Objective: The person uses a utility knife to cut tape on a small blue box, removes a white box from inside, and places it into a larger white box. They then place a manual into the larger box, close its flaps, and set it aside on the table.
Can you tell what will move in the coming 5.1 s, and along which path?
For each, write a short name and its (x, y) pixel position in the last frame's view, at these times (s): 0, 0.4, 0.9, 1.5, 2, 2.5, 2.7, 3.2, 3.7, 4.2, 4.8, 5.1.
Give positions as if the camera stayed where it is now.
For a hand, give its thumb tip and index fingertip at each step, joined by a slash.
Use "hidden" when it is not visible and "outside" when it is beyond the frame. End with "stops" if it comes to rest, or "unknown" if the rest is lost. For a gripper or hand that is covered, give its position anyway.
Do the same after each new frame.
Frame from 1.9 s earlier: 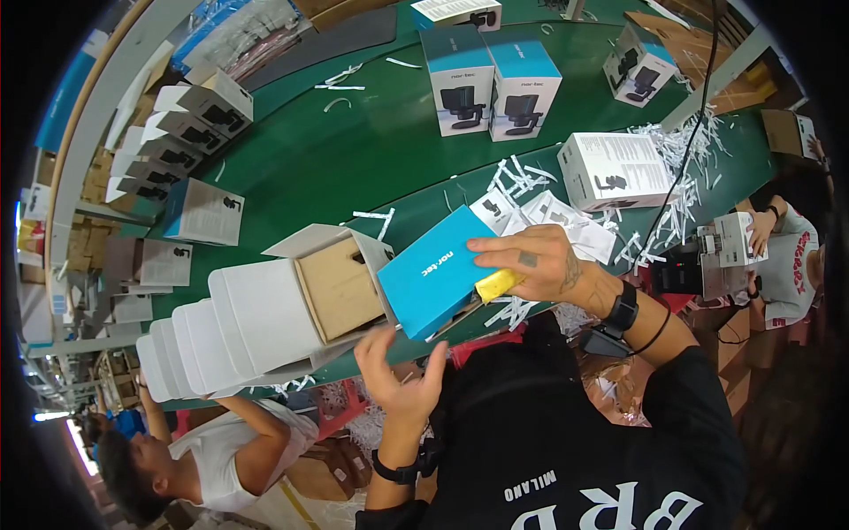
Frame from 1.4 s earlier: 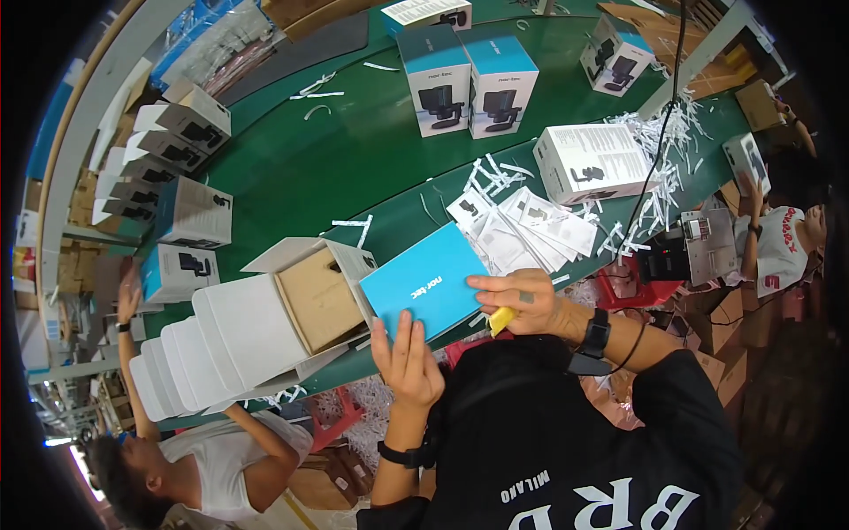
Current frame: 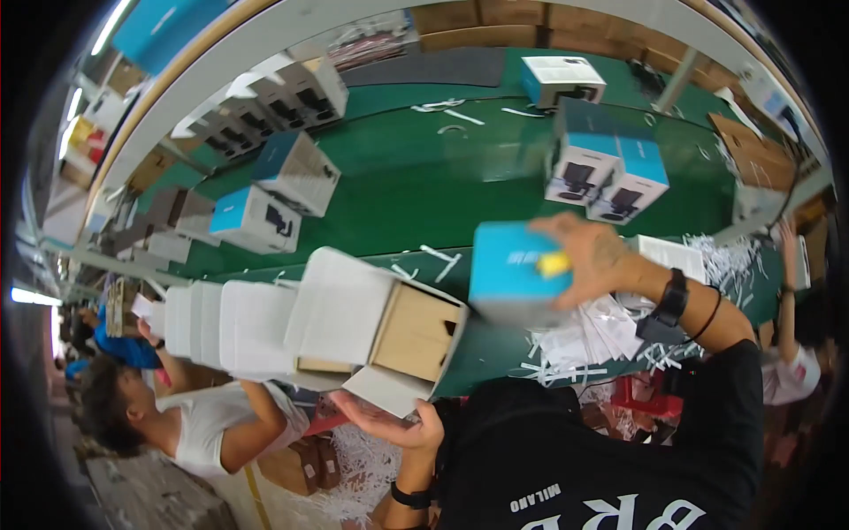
yellow utility knife: (553, 264) (557, 143) (592, 284) (626, 300) (476, 317) (503, 385) (509, 313) (524, 320) (515, 323) (500, 332) (596, 279) (461, 333)
white product box with blue lid: (521, 272) (518, 180) (502, 176) stops
white product box with blue lid: (409, 334) (422, 334) (429, 329) (449, 319) (433, 319) (454, 320) (456, 325) (459, 325) (460, 327) (454, 325) (481, 325) (474, 329)
white paper manual: (610, 325) (610, 325) (610, 325) (600, 318) (441, 326) hidden hidden hidden hidden hidden hidden hidden
left hand: (410, 402)/(348, 399) (424, 396)/(415, 380) (413, 377)/(405, 363) (426, 375)/(406, 349) (435, 376)/(403, 336) (428, 378)/(396, 337) (455, 369)/(419, 328) (476, 370)/(462, 321) (474, 372)/(463, 322) (475, 369)/(463, 320) (495, 363)/(488, 331) (503, 369)/(504, 354)
right hand: (556, 314)/(527, 242) (535, 155)/(556, 126) (584, 281)/(594, 264) (615, 299)/(626, 304) (461, 305)/(443, 266) (486, 365)/(486, 347) (505, 321)/(521, 288) (521, 332)/(524, 314) (510, 339)/(515, 317) (496, 337)/(503, 315) (587, 307)/(589, 284) (456, 342)/(462, 329)

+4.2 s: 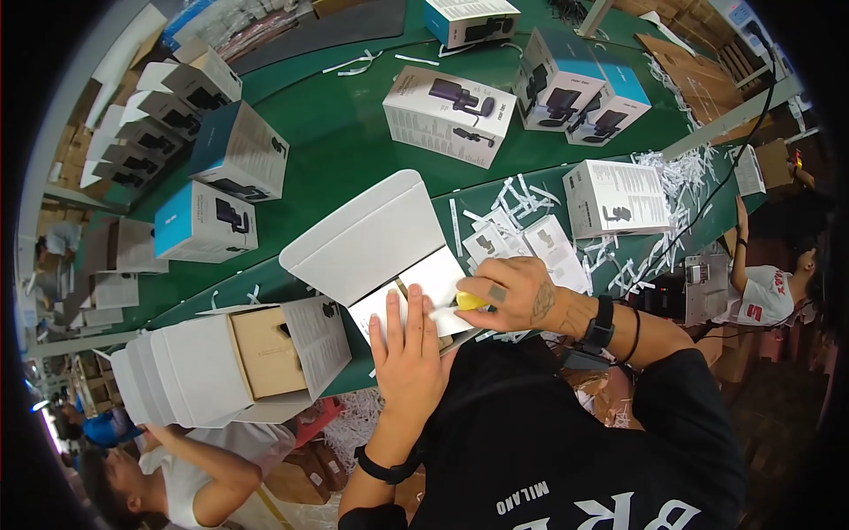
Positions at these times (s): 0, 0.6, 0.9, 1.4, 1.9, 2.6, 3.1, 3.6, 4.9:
yellow utility knife: (468, 301) (560, 218) (425, 314) (394, 333) (388, 348) (536, 170) (498, 295) (527, 295) (504, 255)
white product box with blue lid: (414, 302) (437, 299) (432, 304) (423, 301) (430, 294) (420, 307) (401, 303) (446, 297) (458, 313)
left hand: (451, 345)/(423, 297) (471, 334)/(454, 301) (482, 339)/(478, 322) (472, 340)/(471, 329) (473, 341)/(475, 330) (485, 338)/(466, 313) (424, 332)/(427, 308) (486, 336)/(485, 317) (481, 329)/(466, 296)
right hand: (466, 307)/(468, 281) (557, 251)/(553, 225) (423, 325)/(426, 308) (392, 364)/(387, 320) (391, 362)/(383, 333) (518, 179)/(508, 150) (491, 314)/(478, 284) (524, 308)/(522, 272) (494, 283)/(499, 241)

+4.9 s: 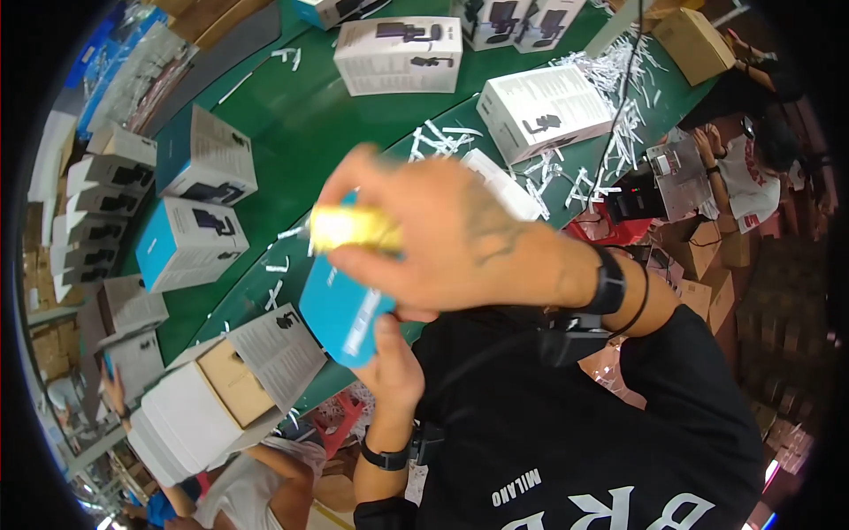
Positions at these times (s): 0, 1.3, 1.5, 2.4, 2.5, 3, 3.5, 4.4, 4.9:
yellow utility knife: (356, 229) (469, 199) (464, 213) (371, 180) (394, 189) (440, 284) (439, 290) (441, 327) (458, 276)
white product box with blue lid: (352, 302) (392, 271) (382, 276) (370, 267) (374, 270) (376, 292) (374, 281) (383, 288) (378, 256)
left hand: (379, 313)/(361, 280) (354, 352)/(303, 338) (360, 360)/(315, 351) (416, 303)/(377, 261) (417, 303)/(381, 263) (432, 379)/(412, 351) (385, 344)/(344, 315) (382, 329)/(353, 272) (389, 284)/(348, 198)
right hand: (353, 265)/(344, 217) (447, 229)/(440, 180) (442, 240)/(435, 195) (354, 225)/(332, 175) (370, 242)/(349, 199) (436, 316)/(404, 271) (426, 306)/(399, 272) (420, 319)/(400, 313) (427, 287)/(414, 258)

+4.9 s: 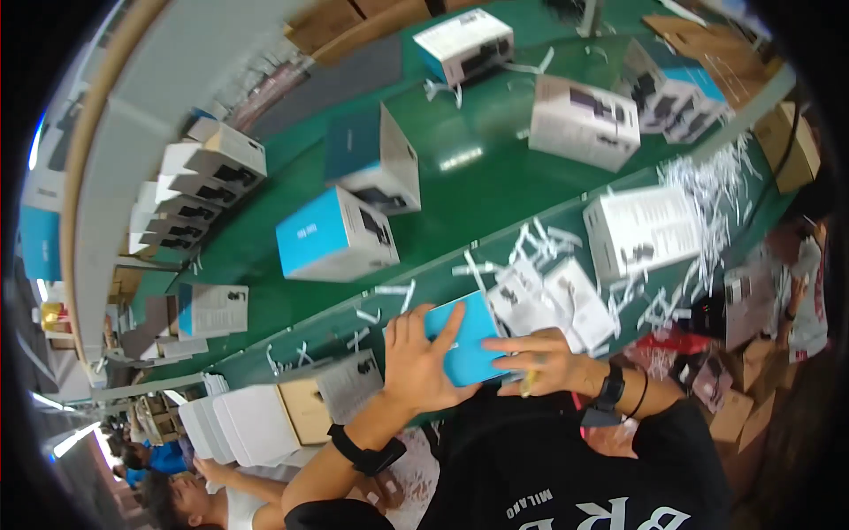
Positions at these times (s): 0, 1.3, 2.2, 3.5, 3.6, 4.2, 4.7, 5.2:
yellow utility knife: (529, 382) (560, 305) (375, 478) (375, 357) (382, 372) (387, 367) (385, 369) (380, 377)
white product box with blue lid: (464, 341) (422, 194) stops
white product box with blue lid: (318, 404) (337, 391) (353, 379) (326, 376) (333, 380) stops
white paper manual: (577, 303) (534, 329) (362, 426) hidden hidden hidden hidden hidden
left hand: (472, 373)/(457, 300) (381, 436)/(350, 419) (379, 451)/(384, 439) (332, 408)/(299, 377) (347, 404)/(313, 374) (378, 401)/(341, 370) (379, 404)/(344, 372) (374, 408)/(340, 374)
right hand: (502, 383)/(499, 361) (540, 317)/(553, 311) (379, 447)/(342, 454) (360, 371)/(372, 340) (362, 382)/(375, 348) (382, 379)/(381, 360) (379, 380)/(379, 360) (373, 386)/(376, 368)

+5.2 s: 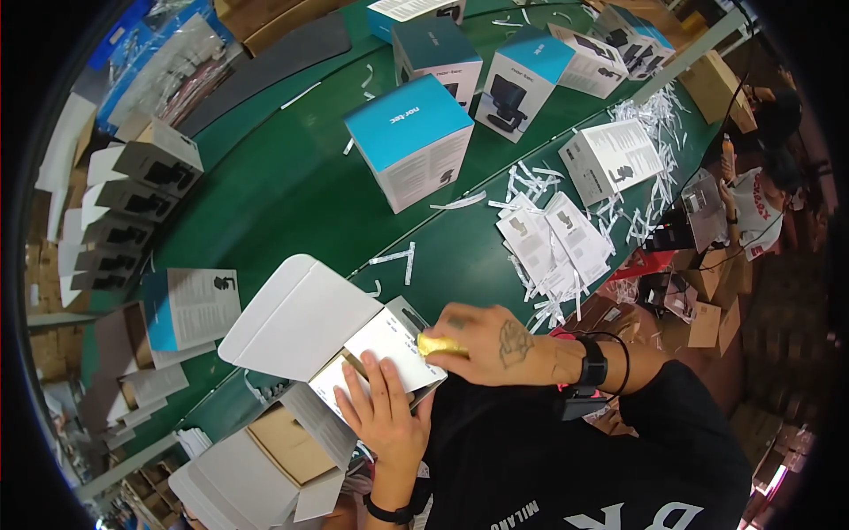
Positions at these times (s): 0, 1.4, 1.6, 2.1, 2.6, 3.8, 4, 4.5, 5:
yellow utility knife: (440, 346) (445, 320) (431, 335) (441, 343) (471, 287) (362, 448) (391, 427) (306, 243) (439, 409)
white product box with blue lid: (375, 367) (375, 360) (375, 361) (379, 358) (373, 366) (368, 365) (367, 369) (359, 378) (358, 385)
left hand: (428, 389)/(383, 360) (434, 376)/(393, 354) (432, 377)/(391, 354) (439, 372)/(398, 356) (427, 383)/(410, 377) (423, 389)/(407, 385) (420, 387)/(403, 383) (416, 392)/(393, 385) (358, 411)/(345, 387)
right hand: (434, 360)/(431, 336) (440, 338)/(428, 313) (432, 349)/(417, 326) (429, 343)/(424, 333) (471, 304)/(466, 281) (369, 451)/(354, 437) (387, 448)/(376, 439) (289, 256)/(292, 225) (439, 411)/(424, 377)

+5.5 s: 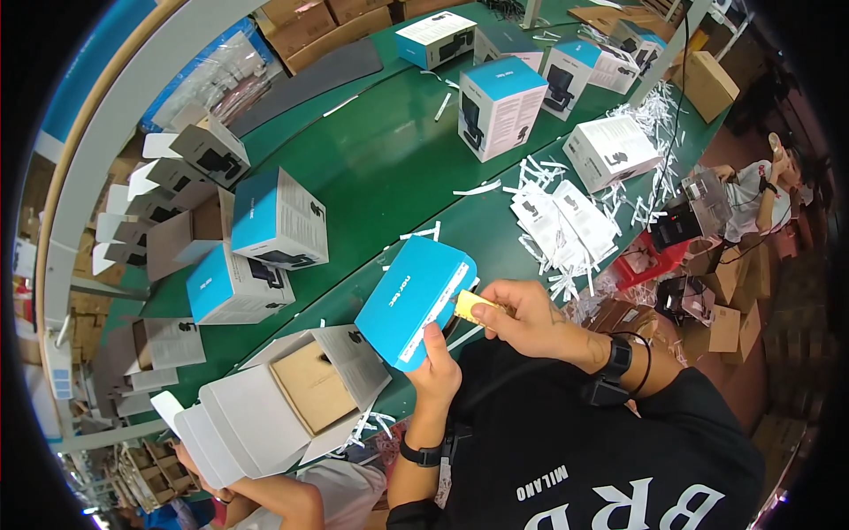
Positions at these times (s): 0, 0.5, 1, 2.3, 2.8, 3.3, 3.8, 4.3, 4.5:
yellow utility knife: (476, 309) (460, 308) (499, 292) (493, 297) (512, 300) (493, 314) (492, 306) (553, 256) (561, 263)
white product box with blue lid: (415, 303) (405, 305) (386, 300) (429, 286) (435, 287) (438, 288) (433, 280) (466, 174) (448, 119)
left hand: (423, 326)/(416, 305) (418, 328)/(409, 306) (409, 337)/(394, 314) (434, 339)/(404, 312) (441, 343)/(415, 318) (446, 336)/(433, 323) (451, 327)/(426, 302) (475, 219)/(448, 160) (463, 139)/(428, 100)
right hand: (473, 312)/(477, 315) (442, 325)/(447, 295) (495, 333)/(495, 323) (482, 312)/(482, 284) (496, 309)/(491, 289) (486, 313)/(482, 297) (480, 306)/(480, 296) (543, 263)/(539, 240) (561, 271)/(551, 251)

